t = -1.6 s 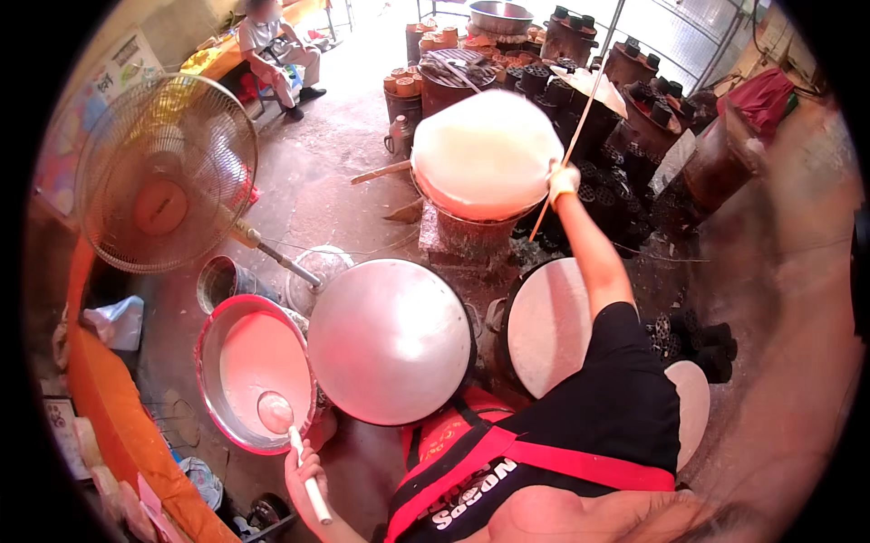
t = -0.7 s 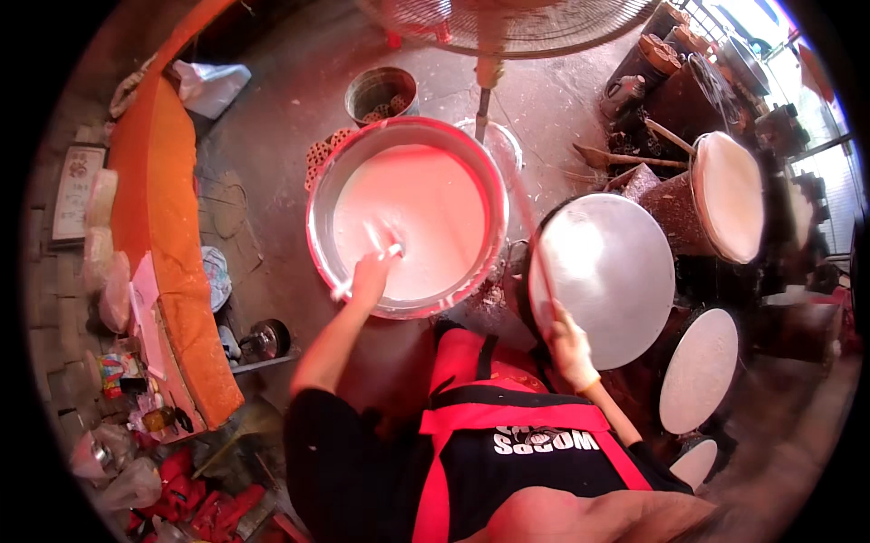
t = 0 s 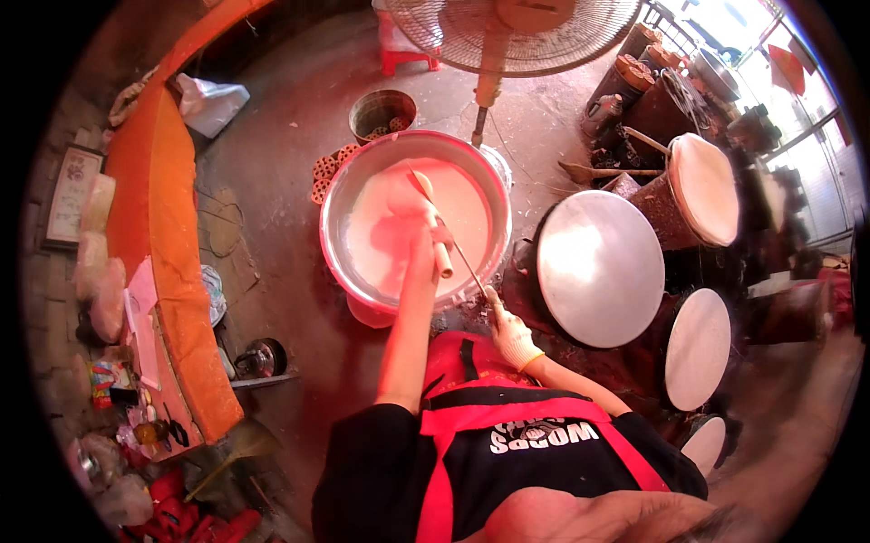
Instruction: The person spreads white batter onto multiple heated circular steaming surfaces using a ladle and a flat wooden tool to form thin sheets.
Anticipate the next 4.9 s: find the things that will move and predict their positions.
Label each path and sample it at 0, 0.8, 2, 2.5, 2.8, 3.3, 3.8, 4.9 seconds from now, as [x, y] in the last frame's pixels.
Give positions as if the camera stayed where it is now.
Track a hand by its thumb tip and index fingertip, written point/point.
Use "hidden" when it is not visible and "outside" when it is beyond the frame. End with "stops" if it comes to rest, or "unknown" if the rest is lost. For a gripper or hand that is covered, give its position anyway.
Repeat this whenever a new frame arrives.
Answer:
metal ladle with white handle: [426, 221] [383, 157] [714, 219] [507, 248] [451, 259] [447, 283] [440, 317] [441, 352]
long flat wooden spreader: [465, 262] [501, 204] [626, 328] [604, 319] [607, 312] [595, 322] [603, 315] [602, 336]
left hand: [433, 224]/[438, 219] [384, 155]/[386, 172] [709, 227]/[707, 239] [506, 292]/[496, 299] [452, 283]/[440, 299] [454, 305]/[462, 309] [445, 328]/[456, 331] [434, 358]/[451, 361]
right hand: [492, 321]/[493, 289] [532, 306]/[540, 272] [614, 337]/[629, 330] [594, 320]/[604, 318] [606, 319]/[609, 311] [602, 314]/[601, 302] [610, 302]/[607, 291] [623, 377]/[613, 365]

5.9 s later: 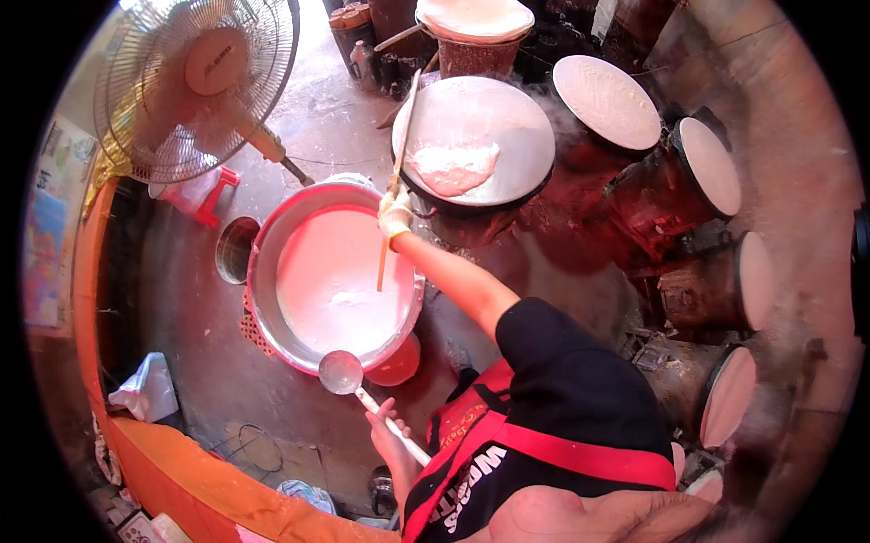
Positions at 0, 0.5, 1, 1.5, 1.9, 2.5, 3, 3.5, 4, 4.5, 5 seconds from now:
metal ladle with white handle: [367, 400] [382, 358] [427, 326] [465, 285] [475, 264] [478, 251] [475, 199] [440, 242] [549, 241] [725, 303] [759, 323]
long flat wooden spreader: [397, 176] [495, 206] [527, 205] [544, 173] [537, 204] [543, 179] [521, 226] [518, 234] [638, 287] [720, 360] [771, 413]
thin round white sheet: [729, 396] [729, 396] [729, 396] [729, 396] [729, 396] [729, 396] [729, 396] [729, 396] [729, 396] [727, 403] [747, 414]
left hand: [365, 410]/[389, 400] [385, 370]/[405, 361] [430, 335]/[449, 329] [478, 302]/[483, 300] [489, 280]/[490, 281] [487, 265]/[486, 272] [492, 206]/[492, 207] [449, 246]/[452, 253] [541, 252]/[544, 258] [722, 298]/[722, 307] [758, 320]/[753, 327]
right hand: [396, 185]/[393, 189] [496, 200]/[491, 200] [529, 202]/[521, 200] [551, 183]/[541, 182] [537, 203]/[534, 194] [555, 193]/[548, 185] [532, 235]/[523, 227] [533, 261]/[531, 244] [619, 312]/[623, 305] [705, 374]/[710, 384] [759, 427]/[758, 424]

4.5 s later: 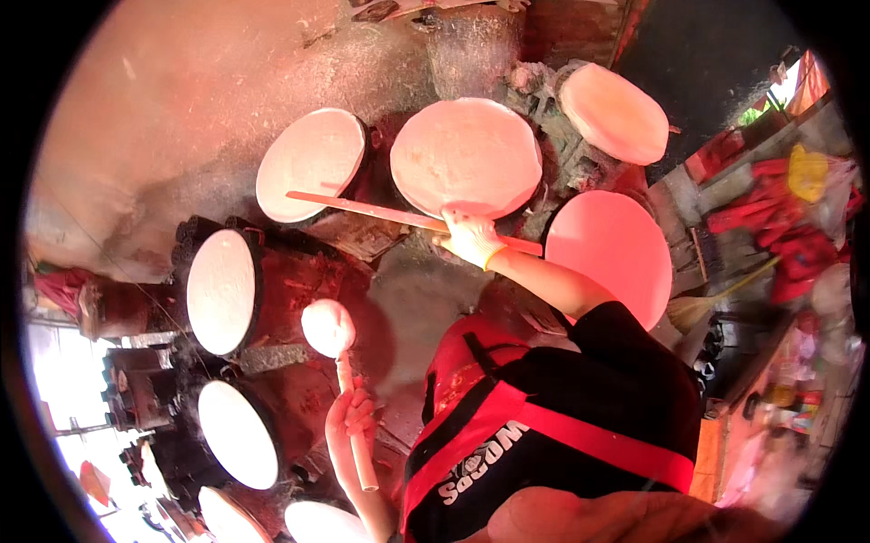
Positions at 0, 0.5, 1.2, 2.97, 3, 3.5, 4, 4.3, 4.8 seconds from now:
metal ladle with white handle: [345, 376] [338, 226] [396, 147] [351, 189] [350, 192] [350, 232] [361, 264] [365, 278] [380, 319]
long flat wooden spreader: [415, 220] [459, 76] [644, 164] [476, 186] [474, 185] [477, 190] [497, 172] [492, 176] [489, 167]
thin round white sheet: [466, 159] [471, 112] [615, 108] stops
left hand: [344, 393]/[353, 380] [334, 239]/[348, 235] [382, 155]/[402, 153] [348, 199]/[358, 214] [344, 203]/[354, 221] [348, 238]/[362, 251] [352, 265]/[376, 272] [367, 280]/[382, 283] [364, 324]/[392, 322]
right hand: [440, 240]/[450, 219] [488, 94]/[484, 97] [656, 145]/[652, 147] [472, 182]/[479, 175] [471, 179]/[477, 172] [474, 189]/[478, 178] [497, 184]/[492, 176] [533, 202]/[520, 194] [524, 184]/[512, 179]

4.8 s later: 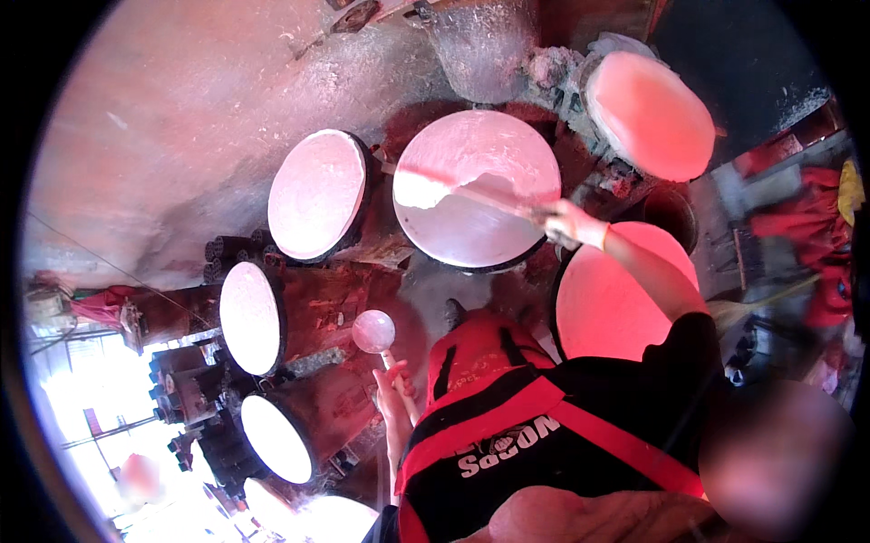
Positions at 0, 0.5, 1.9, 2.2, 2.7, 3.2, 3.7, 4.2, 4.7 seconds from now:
metal ladle with white handle: [389, 362] [379, 338] [345, 367] [364, 362] [396, 360] [384, 336] [392, 334] [407, 263] [393, 250]
long flat wooden spreader: [496, 201] [544, 232] [433, 268] [499, 269] [534, 233] [523, 253] [487, 260] [497, 281] [503, 284]
left hand: [374, 370]/[401, 363] [381, 343]/[393, 342] [340, 372]/[358, 373] [364, 369]/[380, 368] [398, 369]/[412, 365] [389, 352]/[396, 350] [395, 349]/[402, 349] [413, 273]/[412, 277] [401, 262]/[404, 263]
right hand: [535, 221]/[523, 212] [548, 258]/[544, 239] [428, 273]/[430, 256] [498, 282]/[498, 269] [537, 242]/[532, 232] [511, 267]/[517, 255] [489, 281]/[486, 270] [505, 327]/[511, 309] [497, 303]/[502, 282]

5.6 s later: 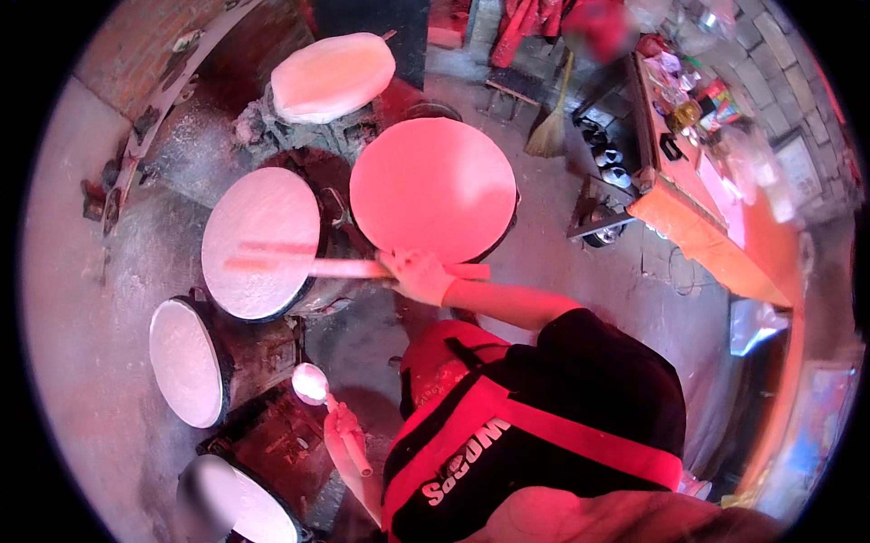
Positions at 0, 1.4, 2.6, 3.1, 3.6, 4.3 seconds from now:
metal ladle with white handle: [330, 407] [275, 271] [363, 328] hidden hidden [505, 429]
long flat wooden spreader: [360, 269] outside [398, 67] [316, 99] [262, 139] [512, 448]
thin round white sheet: [432, 190] [354, 49] [338, 78] [338, 74] [330, 78] [330, 78]
left hand: [336, 412]/[338, 407] [281, 286]/[289, 276] [367, 339]/[371, 322] unknown
right hand: [392, 283]/[388, 260] outside [380, 80]/[381, 82] [347, 97]/[349, 97] [320, 138]/[323, 134] [469, 319]/[469, 313]

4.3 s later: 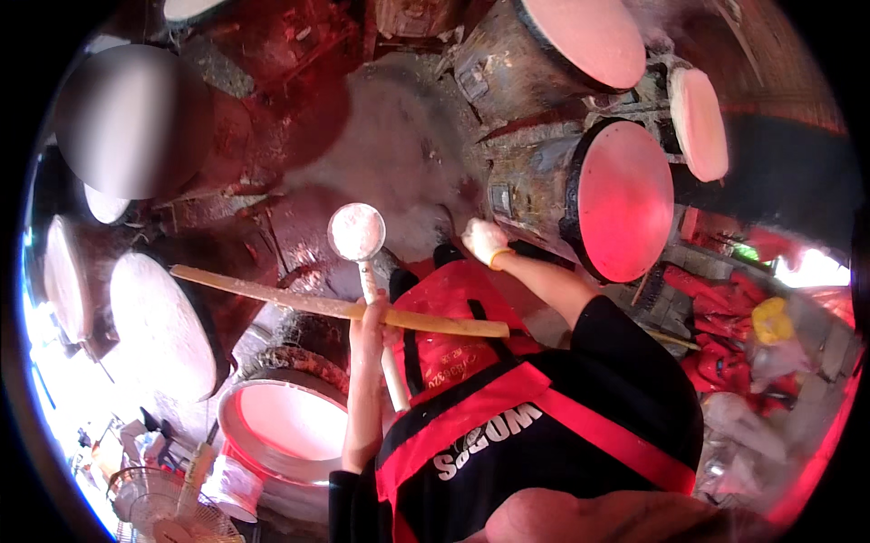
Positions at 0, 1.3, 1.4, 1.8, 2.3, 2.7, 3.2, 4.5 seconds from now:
metal ladle with white handle: [370, 292] [372, 286] [368, 294] [333, 386] [318, 432] [289, 427] outside [673, 263]
long flat wooden spreader: [340, 307] [343, 322] [343, 330] [320, 370] [279, 432] [294, 406] [269, 524] [671, 285]
left hand: [379, 298]/[381, 292] [383, 304]/[384, 297] [382, 310]/[385, 304] [331, 398]/[342, 384] [326, 434]/[319, 432] [286, 423]/[286, 424] outside [666, 271]/[671, 255]
right hand: [467, 234]/[472, 233] [486, 217]/[487, 206] [455, 235]/[453, 228] [377, 349]/[334, 347] [308, 401]/[287, 411] [330, 375]/[303, 384] [300, 469]/[277, 498] [652, 313]/[664, 295]

